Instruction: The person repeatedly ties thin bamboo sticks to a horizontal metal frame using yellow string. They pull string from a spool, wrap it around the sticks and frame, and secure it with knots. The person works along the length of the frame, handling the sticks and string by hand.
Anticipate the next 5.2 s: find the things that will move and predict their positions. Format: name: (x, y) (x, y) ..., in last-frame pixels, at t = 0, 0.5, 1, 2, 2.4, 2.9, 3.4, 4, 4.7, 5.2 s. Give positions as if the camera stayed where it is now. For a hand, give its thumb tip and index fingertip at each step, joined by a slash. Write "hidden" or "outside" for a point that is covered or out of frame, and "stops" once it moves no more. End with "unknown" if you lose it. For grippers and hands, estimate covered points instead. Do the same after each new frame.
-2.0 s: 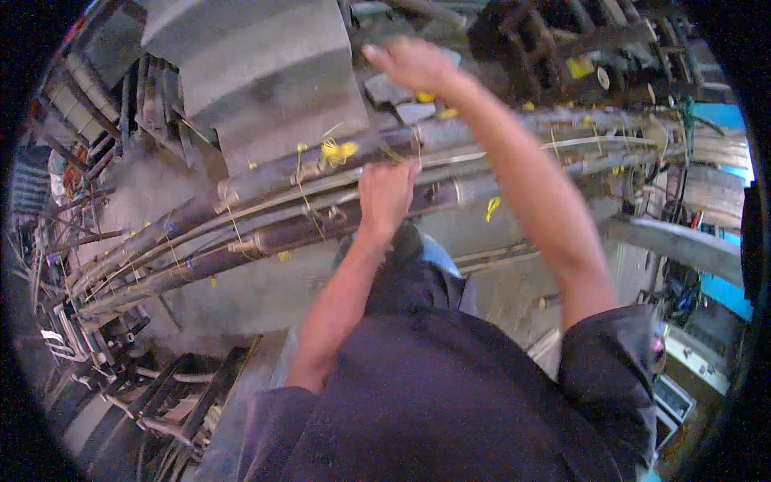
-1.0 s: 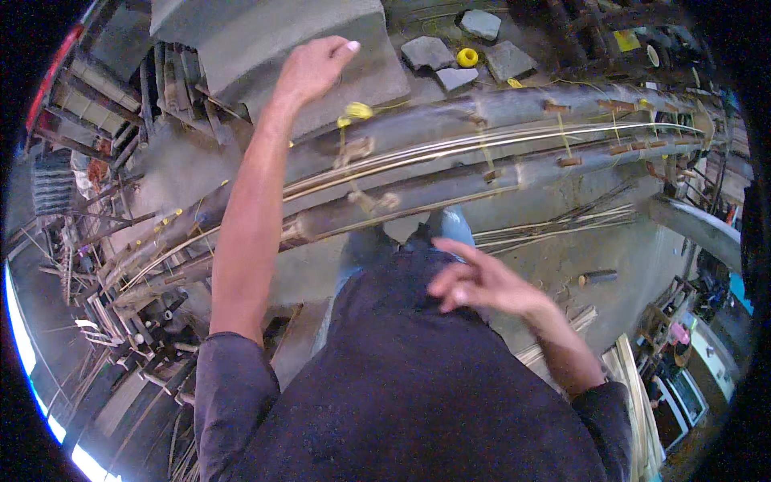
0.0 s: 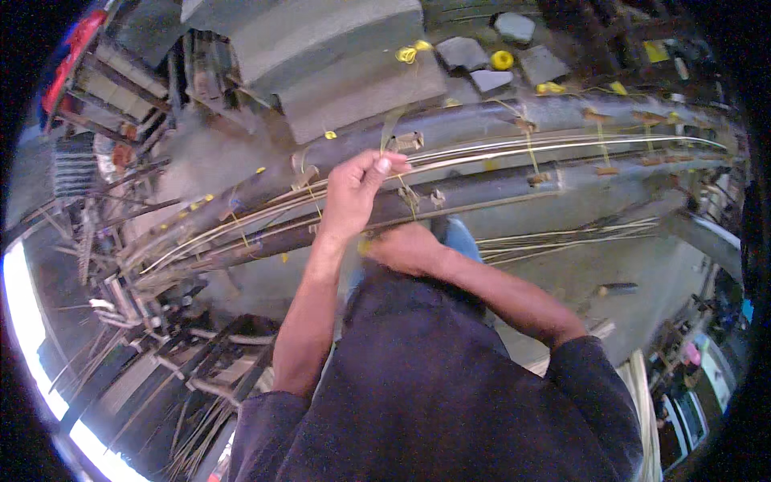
yellow string bundle: (412, 52) (364, 80) (403, 101) hidden hidden hidden hidden hidden hidden hidden
yellow string bundle: (365, 247) (431, 222) (431, 222) (431, 222) hidden hidden hidden hidden hidden hidden
yellow string bundle: hidden hidden hidden (320, 253) (286, 116) hidden hidden hidden hidden hidden
yellow string bundle: hidden hidden (282, 259) (282, 259) (282, 259) (282, 259) (190, 227) (225, 180) hidden hidden
yellow string bundle: hidden hidden hidden (258, 174) (258, 174) (258, 174) (266, 232) (278, 289) hidden hidden
yellow string bundle: hidden hidden hidden hidden hidden hidden hidden hidden (206, 281) (191, 206)
left hand: (393, 160)/(399, 158) (367, 55)/(368, 56) (232, 166)/(245, 156) (324, 195)/(320, 194) (333, 111)/(334, 125) (225, 201)/(222, 191) (255, 221)/(259, 215) (240, 229)/(245, 226) (187, 224)/(193, 214) (214, 234)/(216, 230)
right hand: (379, 257)/(386, 254) (441, 149)/(428, 137) (433, 216)/(437, 215) (310, 272)/(312, 267) (325, 274)/(321, 267) (348, 311)/(350, 299) (206, 262)/(204, 255) (267, 286)/(274, 283) (210, 289)/(212, 287) (186, 199)/(199, 197)

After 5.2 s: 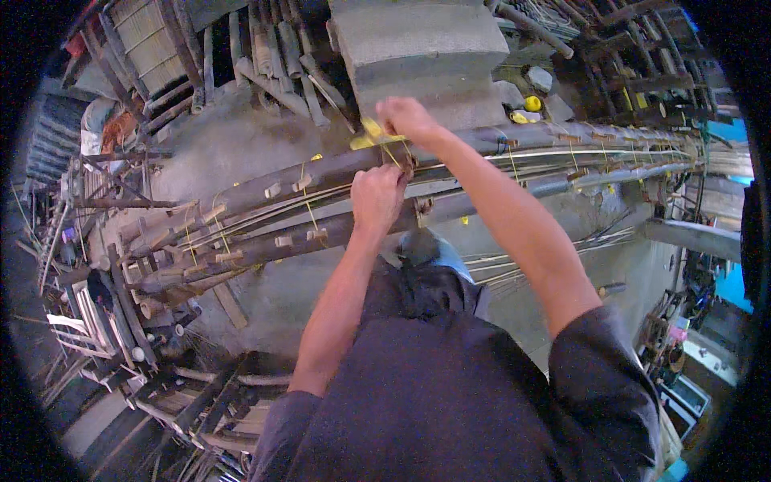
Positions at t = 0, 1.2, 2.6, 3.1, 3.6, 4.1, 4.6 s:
yellow string bundle: hidden (279, 305) (321, 143) hidden hidden hidden hidden
yellow string bundle: hidden hidden hidden (242, 347) (229, 170) (198, 109) (197, 190)
left hand: (406, 177)/(399, 175) (307, 208)/(306, 201) (295, 215)/(292, 204) (223, 230)/(229, 216) (235, 228)/(238, 228) (238, 231)/(238, 231) (191, 208)/(196, 221)
right hand: (380, 118)/(384, 126) (228, 192)/(233, 188) (366, 321)/(369, 316) (227, 272)/(234, 266) (216, 160)/(228, 154) (205, 149)/(208, 167) (230, 304)/(241, 304)

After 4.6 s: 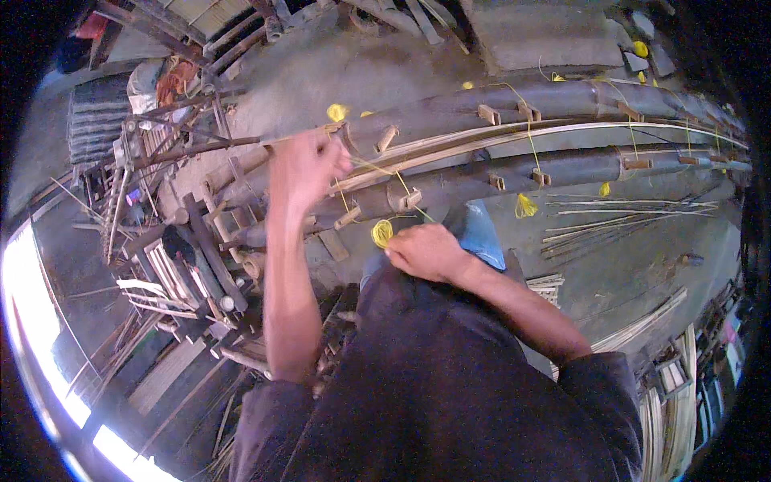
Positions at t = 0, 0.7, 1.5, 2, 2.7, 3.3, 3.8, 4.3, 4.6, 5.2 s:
yellow string bundle: (337, 113) outside hidden hidden hidden hidden hidden hidden hidden hidden
yellow string bundle: (382, 233) (374, 243) (421, 237) (421, 237) (421, 237) (421, 237) hidden hidden hidden hidden
yellow string bundle: hidden hidden hidden (261, 141) (281, 151) hidden hidden hidden hidden hidden
yellow string bundle: hidden hidden (311, 128) (328, 191) (348, 260) (514, 266) hidden hidden hidden hidden
left hand: (331, 138)/(337, 154) (330, 21)/(314, 40) (346, 192)/(348, 182) (356, 175)/(356, 174) (310, 109)/(318, 110) (362, 34)/(354, 22) (707, 176)/(714, 160) (693, 153)/(705, 148) (698, 159)/(705, 149) (653, 238)/(648, 228)
right hand: (387, 257)/(397, 255) (383, 262)/(398, 261) (373, 255)/(378, 249) (299, 113)/(325, 117) (347, 276)/(360, 274) (507, 302)/(537, 273) (597, 219)/(593, 220) (607, 208)/(605, 210) (596, 214)/(591, 213) (723, 233)/(720, 227)

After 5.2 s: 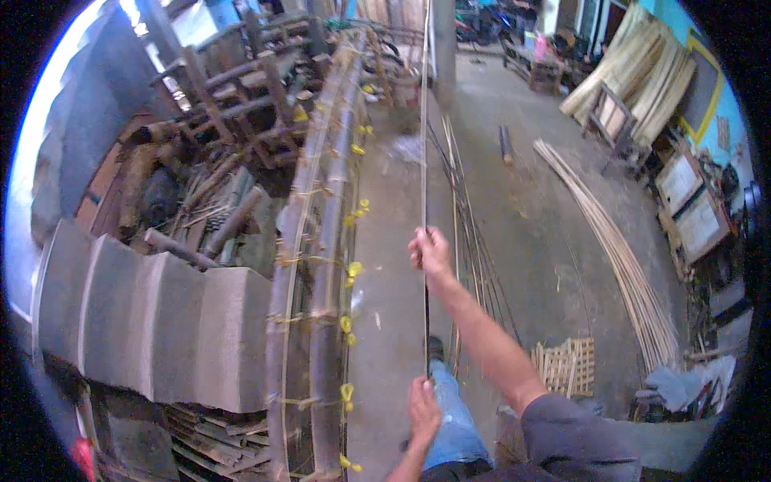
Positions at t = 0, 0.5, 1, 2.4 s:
long thin bamboo stick: (425, 205) (274, 401) (364, 221) (364, 221)
left hand: (427, 388)/(423, 381) outside outside (388, 96)/(391, 99)
right hand: (419, 234)/(414, 242) (309, 378)/(306, 384) (454, 411)/(457, 409) (389, 93)/(389, 99)

